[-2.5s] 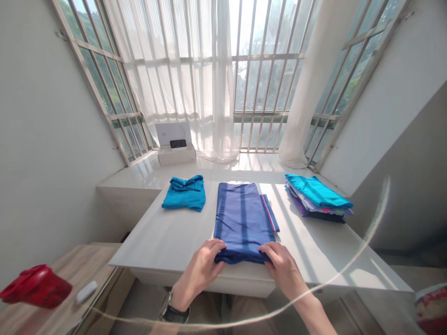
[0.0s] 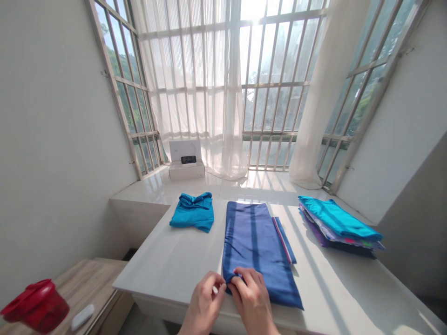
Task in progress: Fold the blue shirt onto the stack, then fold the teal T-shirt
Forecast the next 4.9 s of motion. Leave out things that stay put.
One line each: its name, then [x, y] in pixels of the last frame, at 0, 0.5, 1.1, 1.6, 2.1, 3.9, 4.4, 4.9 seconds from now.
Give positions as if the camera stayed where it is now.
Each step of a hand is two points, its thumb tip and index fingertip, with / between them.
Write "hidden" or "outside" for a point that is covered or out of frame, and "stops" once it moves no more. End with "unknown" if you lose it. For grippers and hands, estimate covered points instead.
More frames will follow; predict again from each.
left hand: [227, 280]/[227, 289] [227, 282]/[226, 291] [230, 294]/[238, 281] [233, 286]/[240, 285] [250, 294]/[251, 288] unknown
right hand: [235, 281]/[231, 286] [240, 280]/[230, 279] [254, 287]/[247, 284] [256, 283]/[254, 288] [274, 293]/[269, 294] [281, 293]/[277, 295] [267, 291]/[263, 287] [260, 284]/[256, 286]

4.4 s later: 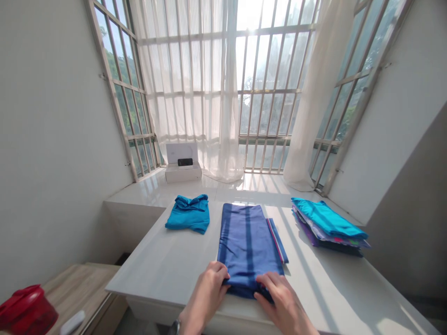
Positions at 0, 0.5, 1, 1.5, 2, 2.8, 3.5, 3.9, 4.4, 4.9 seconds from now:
left hand: [223, 285]/[230, 282] [218, 271]/[226, 277] [225, 270]/[230, 278] [222, 272]/[228, 273] [220, 281]/[229, 280] [220, 281]/[226, 282] [219, 285]/[229, 281] [211, 285]/[226, 280] [242, 280]/[241, 275] [255, 287]/[255, 263]
right hand: [260, 290]/[256, 286] [254, 283]/[249, 286] [238, 282]/[232, 283] [234, 280]/[225, 278] [236, 276]/[228, 279] [237, 279]/[227, 278] [238, 270]/[231, 277] [250, 284]/[236, 280] [293, 301]/[280, 297] [278, 290]/[275, 298]

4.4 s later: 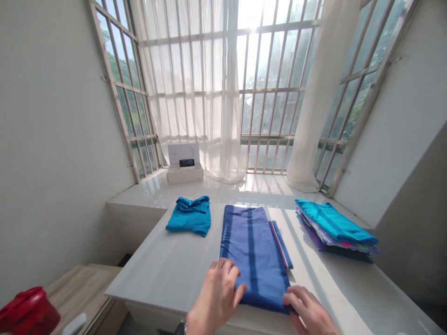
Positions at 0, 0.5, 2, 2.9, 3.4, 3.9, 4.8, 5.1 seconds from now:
blue shirt with striped trim: [253, 255] [253, 256] [251, 256] [253, 270] [253, 283] [253, 277] [252, 259] [252, 259]
left hand: [244, 287]/[242, 281] [257, 294]/[258, 269] [254, 284]/[252, 260] outside/[251, 295] [224, 319]/[239, 315] [220, 317]/[235, 302] [230, 260]/[227, 263] [228, 258]/[224, 258]
right hand: [298, 310]/[284, 306] [282, 299]/[279, 307] [254, 279]/[257, 261] outside/[267, 295] unknown

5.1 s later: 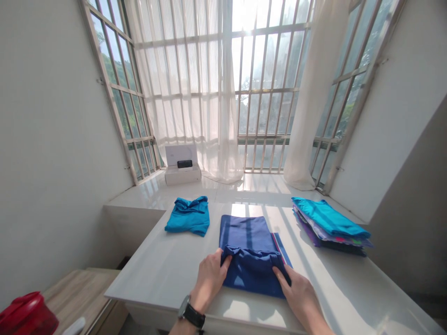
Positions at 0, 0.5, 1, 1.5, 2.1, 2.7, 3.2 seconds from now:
left hand: [227, 256]/[224, 257] [223, 253]/[219, 265] [227, 251]/[226, 250] [225, 250]/[225, 253] [224, 250]/[225, 252] [234, 252]/[238, 247] [248, 273]/[245, 255]
right hand: [277, 267]/[277, 270] [280, 267]/[280, 275] [281, 266]/[281, 277] [283, 266]/[288, 283] [286, 267]/[291, 285] [275, 266]/[273, 260] [259, 278]/[262, 257]

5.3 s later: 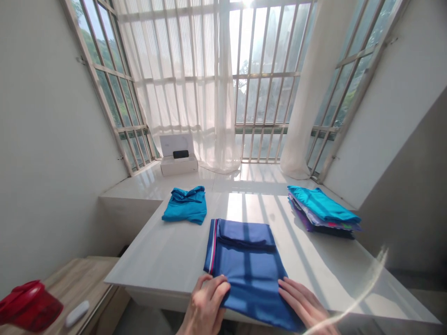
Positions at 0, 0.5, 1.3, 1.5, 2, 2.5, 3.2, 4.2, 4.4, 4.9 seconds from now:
blue shirt with striped trim: [246, 268] [246, 250] [245, 249] [245, 248] [245, 247] [246, 246] [246, 249] [246, 251] stops
left hand: [219, 302]/[233, 286] [225, 257]/[226, 259] [230, 248]/[231, 246] [231, 249]/[228, 249] [226, 244]/[225, 246] [223, 244]/[223, 245] [250, 253]/[248, 235] [252, 256]/[248, 244] [254, 264]/[252, 248] [251, 269]/[257, 253]
right hand: [307, 321]/[278, 292] [282, 268]/[278, 269] [266, 255]/[263, 252] [265, 253]/[266, 255] [265, 246]/[269, 252] [268, 244]/[272, 244] [266, 244]/[267, 234] unknown

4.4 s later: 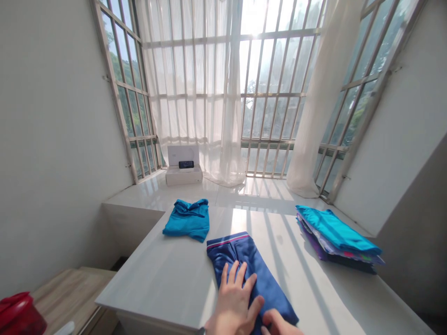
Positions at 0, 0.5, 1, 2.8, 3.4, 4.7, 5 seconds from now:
blue shirt with striped trim: [247, 280] [251, 282] [249, 289] [255, 283] stops
left hand: [260, 296]/[257, 275] [257, 302]/[263, 283] [236, 300]/[245, 285] [237, 279]/[234, 277] [229, 265]/[224, 272] [225, 267]/[232, 254] [225, 267]/[230, 256]

